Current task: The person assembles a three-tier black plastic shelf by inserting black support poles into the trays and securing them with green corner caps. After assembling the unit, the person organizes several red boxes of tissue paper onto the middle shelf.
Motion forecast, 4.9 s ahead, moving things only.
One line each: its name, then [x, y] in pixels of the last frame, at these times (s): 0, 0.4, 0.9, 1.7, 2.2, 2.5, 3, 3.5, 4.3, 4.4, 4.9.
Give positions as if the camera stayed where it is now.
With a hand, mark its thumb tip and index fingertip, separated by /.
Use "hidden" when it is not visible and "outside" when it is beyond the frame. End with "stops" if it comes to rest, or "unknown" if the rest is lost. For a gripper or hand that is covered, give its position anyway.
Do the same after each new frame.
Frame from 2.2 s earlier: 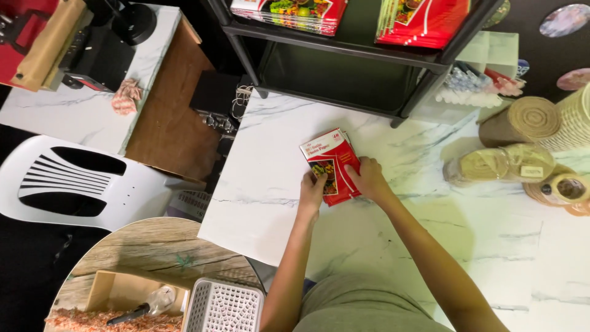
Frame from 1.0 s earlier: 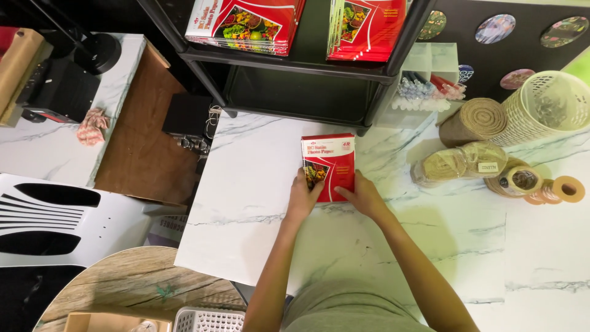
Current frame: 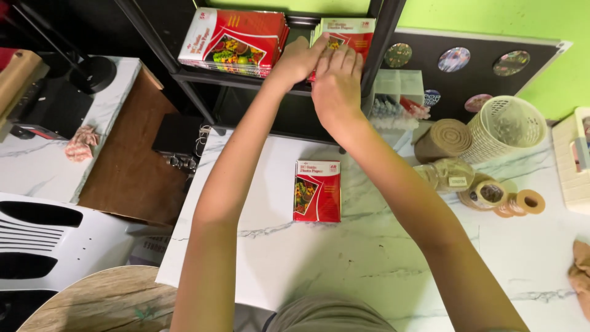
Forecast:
stack of larger red photo paper packs: [317, 191] [317, 191] [317, 191] [317, 191] [317, 191] [317, 191] [317, 191] [317, 191] [325, 196] [327, 195] [330, 199]
stack of small red photo paper packs: [345, 42] [350, 39] [349, 35] [350, 29] [351, 30] [341, 23] [254, 165] [250, 194] [268, 205] stops
left hand: [327, 32]/[309, 49] [327, 14]/[323, 34] [318, 10]/[318, 34] [337, 13]/[331, 22] [340, 21]/[333, 30] [328, 23]/[323, 25] [260, 159]/[242, 138] [262, 201]/[247, 188] [302, 203]/[293, 193] [320, 209]/[308, 199] [316, 195]/[319, 199]
right hand: [322, 72]/[331, 44] [320, 79]/[344, 47] [321, 77]/[343, 44] [320, 82]/[336, 42] [337, 66]/[340, 42] [333, 75]/[334, 41] [271, 145]/[269, 118] [273, 201]/[270, 175] [339, 201]/[349, 180] [339, 198]/[352, 178] [341, 182]/[336, 180]

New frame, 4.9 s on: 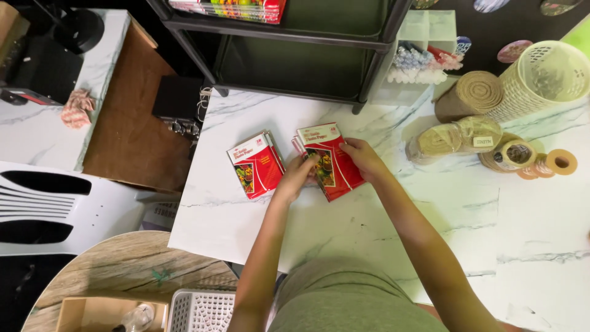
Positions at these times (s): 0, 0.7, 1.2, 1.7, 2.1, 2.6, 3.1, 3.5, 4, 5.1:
stack of larger red photo paper packs: [330, 161] outside outside outside outside outside outside outside stops
stack of small red photo paper packs: [256, 165] [256, 165] [256, 165] [256, 165] [256, 165] [256, 165] [256, 165] [256, 165] [263, 161] [285, 130]
left hand: [315, 158]/[318, 161] [295, 4]/[296, 0] outside [305, 19]/outside [296, 17]/outside [335, 26]/[338, 1] [342, 35]/outside [283, 85]/[281, 64] [254, 179]/[240, 174] [292, 150]/[273, 130]
right hand: [342, 143]/[336, 141] [312, 23]/outside [342, 0]/outside [352, 4]/outside [359, 10]/outside outside outside [287, 51]/[288, 20] [276, 159]/[279, 148] [299, 146]/[305, 122]

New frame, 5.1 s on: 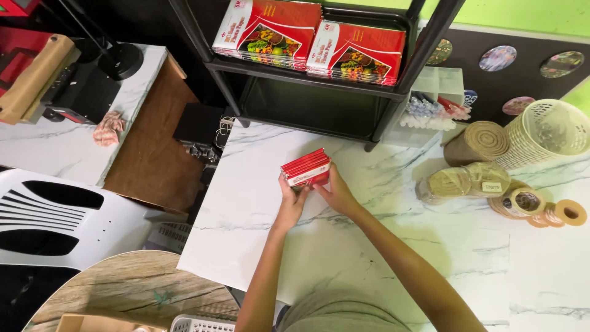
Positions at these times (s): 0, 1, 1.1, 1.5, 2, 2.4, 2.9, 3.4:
stack of small red photo paper packs: [306, 170] [308, 169] [307, 168] [310, 176] [302, 177] [312, 170] [364, 100] [369, 5]
thin bunch of small red photo paper packs: hidden hidden hidden [305, 158] [306, 155] [311, 146] [329, 14] outside
left hand: [307, 187]/[290, 167] [285, 169]/[289, 158] [284, 168]/[290, 158] [283, 163]/[290, 158] [294, 168]/[292, 158] [296, 150]/[305, 136] [306, 32]/[307, 2] outside
right hand: [315, 184]/[322, 162] [318, 180]/[330, 154] [318, 180]/[330, 155] [318, 182]/[330, 162] [316, 180]/[311, 172] [325, 173]/[323, 168] [381, 116]/[382, 91] [367, 27]/outside

